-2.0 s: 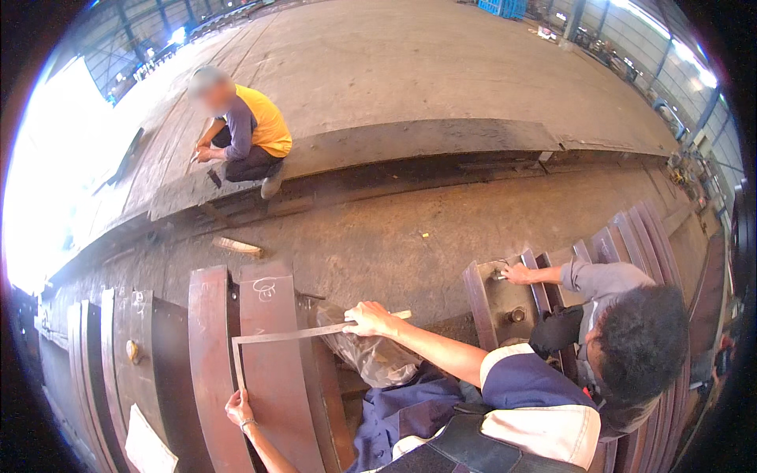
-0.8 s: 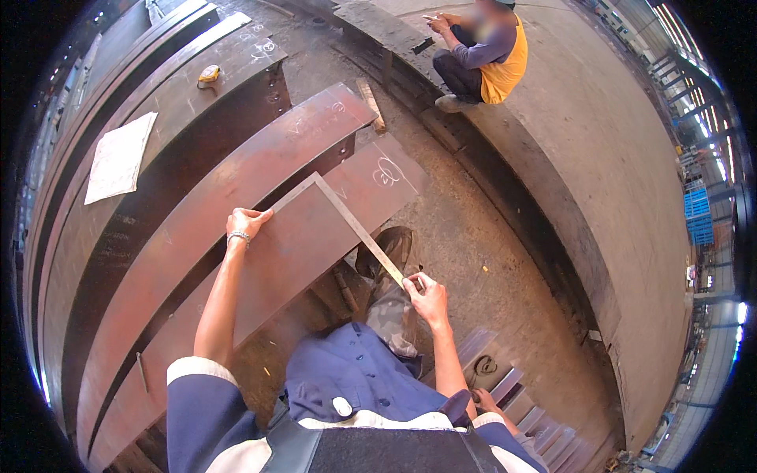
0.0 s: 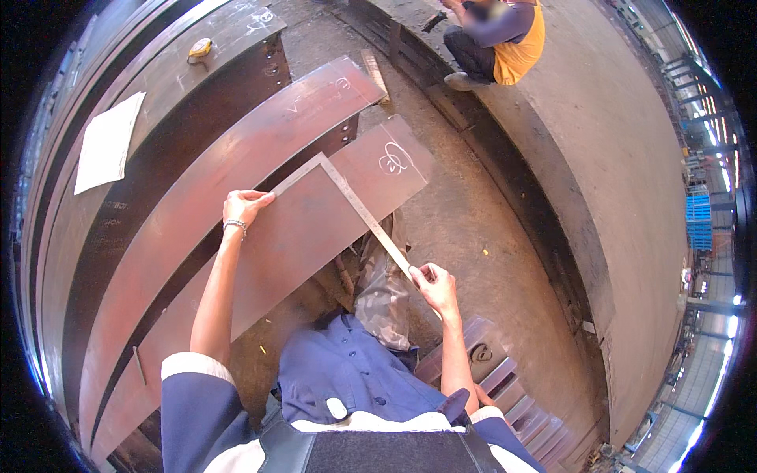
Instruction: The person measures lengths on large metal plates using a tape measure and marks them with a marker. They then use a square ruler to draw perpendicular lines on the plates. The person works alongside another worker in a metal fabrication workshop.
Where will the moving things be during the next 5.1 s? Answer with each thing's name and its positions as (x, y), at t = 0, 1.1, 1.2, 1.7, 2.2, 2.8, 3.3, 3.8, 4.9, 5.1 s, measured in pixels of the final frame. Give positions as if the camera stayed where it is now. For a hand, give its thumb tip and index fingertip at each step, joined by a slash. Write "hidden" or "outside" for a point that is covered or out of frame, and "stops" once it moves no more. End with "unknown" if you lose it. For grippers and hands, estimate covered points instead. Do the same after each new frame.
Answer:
L-shaped steel square ruler: (345, 188) (346, 192) (345, 193) (345, 194) (346, 191) (347, 196) (348, 192) (347, 189) (317, 216) (312, 226)
white chalk stick: (428, 273) (432, 280) (430, 280) (429, 281) (428, 277) (398, 217) (361, 179) (346, 174) (397, 219) (370, 237)
left hand: (270, 197)/(262, 197) (272, 202)/(263, 204) (272, 202)/(263, 204) (271, 202)/(262, 204) (272, 200)/(264, 203) (272, 200)/(262, 203) (276, 198)/(266, 201) (278, 198)/(267, 200) (236, 240)/(235, 246) (236, 251)/(236, 259)
right hand: (412, 269)/(419, 275) (419, 274)/(422, 281) (418, 274)/(422, 281) (418, 274)/(422, 281) (418, 272)/(421, 278) (404, 231)/(405, 222) (369, 189)/(369, 185) (357, 185)/(352, 177) (402, 234)/(410, 222) (379, 245)/(381, 214)

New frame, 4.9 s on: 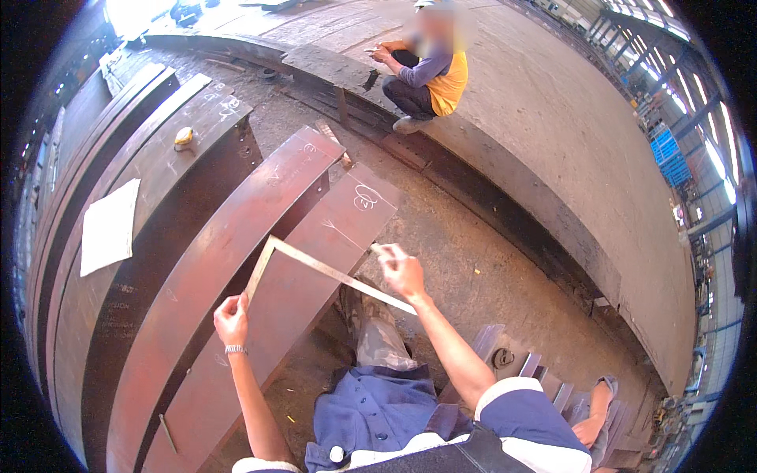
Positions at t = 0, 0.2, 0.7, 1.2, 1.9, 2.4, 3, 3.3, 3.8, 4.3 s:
L-shaped steel square ruler: (311, 261) (308, 271) (308, 266) (308, 264) (281, 219) (281, 196) (286, 199) (285, 191) stops
white chalk stick: (380, 250) (361, 271) (357, 267) (406, 293) (380, 275) (379, 254) (395, 253) (390, 256) (381, 261) (379, 257)
left hand: (245, 292)/(244, 300) (246, 302)/(248, 310) (243, 293)/(244, 304) (222, 288)/(222, 309) (217, 233)/(209, 232) (226, 216)/(223, 212) (228, 211)/(225, 214) stops
right hand: (387, 261)/(391, 249) (370, 276)/(365, 249) (369, 275)/(357, 256) (400, 299)/(399, 299) (375, 284)/(378, 286) (374, 258)/(379, 259) (388, 256)/(390, 258) (383, 259)/(384, 261) (376, 262)/(377, 264) (372, 259)/(373, 260)

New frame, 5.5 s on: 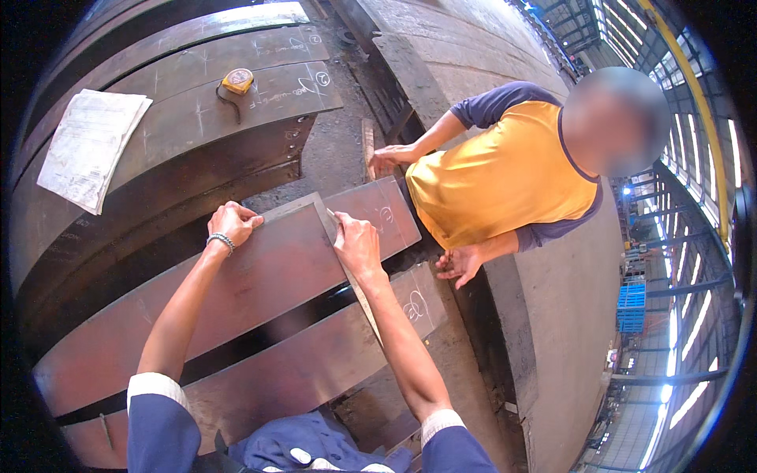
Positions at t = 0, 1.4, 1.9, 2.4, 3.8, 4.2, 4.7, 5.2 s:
L-shaped steel square ruler: (331, 234) (288, 289) (239, 410) (207, 403) (202, 412) (117, 450) (182, 441) (209, 412)
white chalk stick: (332, 215) (419, 386) (346, 417) (302, 446) outside outside outside (259, 437)
left hand: (259, 219)/(253, 217) (181, 313)/(184, 324) (142, 453)/(143, 447) (147, 410)/(137, 399) (142, 399)/(139, 385) unknown
right hand: (342, 225)/(338, 215) (411, 389)/(417, 389) (326, 427)/(336, 418) (291, 451)/(301, 449) (265, 472)/outside outside (224, 468)/(228, 463) (235, 439)/(238, 436)

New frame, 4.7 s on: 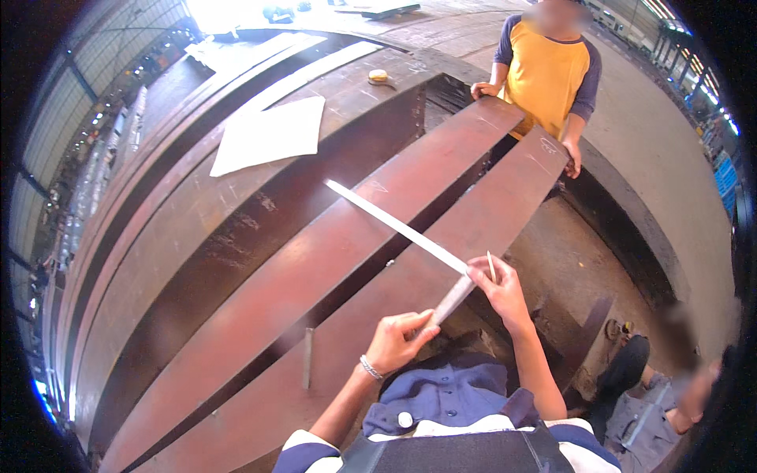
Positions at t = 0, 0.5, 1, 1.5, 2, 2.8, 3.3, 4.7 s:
L-shaped steel square ruler: (428, 246) (435, 269) (424, 268) (422, 266) (422, 267) (430, 263) stops
white chalk stick: (491, 266) (483, 294) (464, 288) (459, 284) (461, 285) (471, 283) (475, 283) (467, 286)
left hand: (436, 331)/(432, 312) (432, 354)/(429, 338) (433, 356)/(430, 358) (397, 336)/(400, 338) (398, 339)/(404, 338) (409, 336)/(413, 335) (418, 335)/(418, 334) (411, 335)/(415, 344)
right hand: (471, 270)/(473, 268) (462, 305)/(463, 307) (450, 295)/(451, 298) (445, 291)/(446, 293) (447, 290)/(449, 293) (456, 288)/(459, 290) stops

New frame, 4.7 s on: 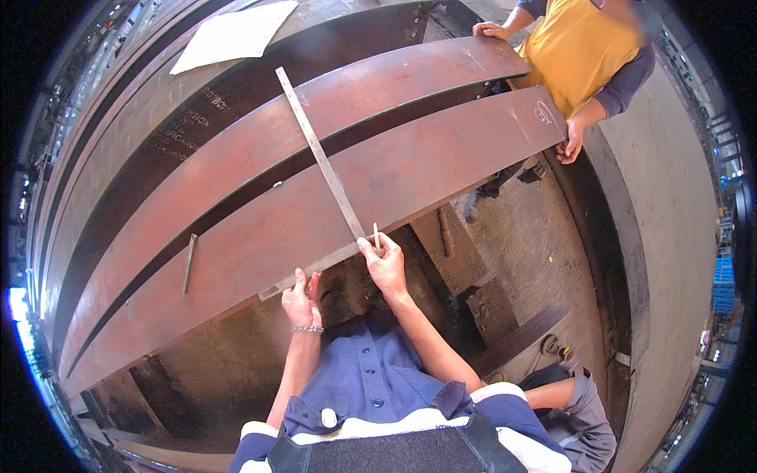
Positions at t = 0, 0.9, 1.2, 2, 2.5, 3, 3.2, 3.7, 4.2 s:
L-shaped steel square ruler: (341, 199) (347, 194) (347, 194) (326, 197) (261, 271) (264, 118) (301, 123) (314, 123) (319, 137)
white chalk stick: (376, 235) (337, 166) (381, 259) (460, 213) (426, 199) (363, 197) (372, 204) (362, 196) (419, 224)
left hand: (296, 269)/(299, 280) (308, 267)/(307, 277) (304, 263)/(303, 271) (203, 256)/(203, 260) (126, 244)/(137, 245) (186, 156)/(202, 156) (214, 137)/(208, 136) (244, 129)/(245, 127) (243, 131)/(242, 133)
right hand: (362, 237)/(365, 244) (345, 178)/(346, 174) (385, 257)/(391, 253) (446, 230)/(459, 226) (401, 217)/(416, 186) (353, 197)/(356, 202) (359, 205)/(359, 211) (357, 197)/(363, 196) (409, 222)/(415, 227)

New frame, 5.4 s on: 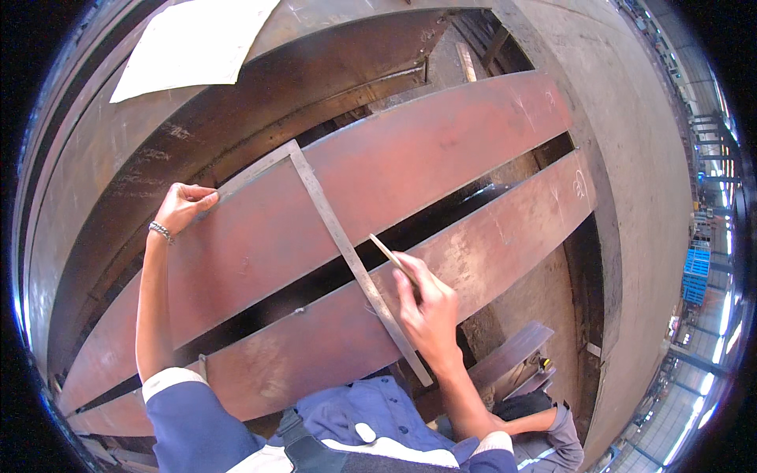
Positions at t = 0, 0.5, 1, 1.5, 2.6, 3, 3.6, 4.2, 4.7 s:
L-shaped steel square ruler: (322, 205) (326, 196) (326, 191) (329, 195) (551, 382) (532, 388) (509, 354) (451, 381) (329, 414)
white chalk stick: (388, 254) (318, 158) (314, 159) (385, 231) (497, 407) (492, 406) (471, 382) hidden hidden
right hand: (403, 276)/(402, 259) (334, 184)/(333, 158) (332, 189)/(326, 166) (408, 253)/(392, 232) (503, 424)/(486, 426) (499, 415)/(481, 417) (483, 387)/(467, 390) (467, 397)/(464, 383) (341, 427)/(344, 407)

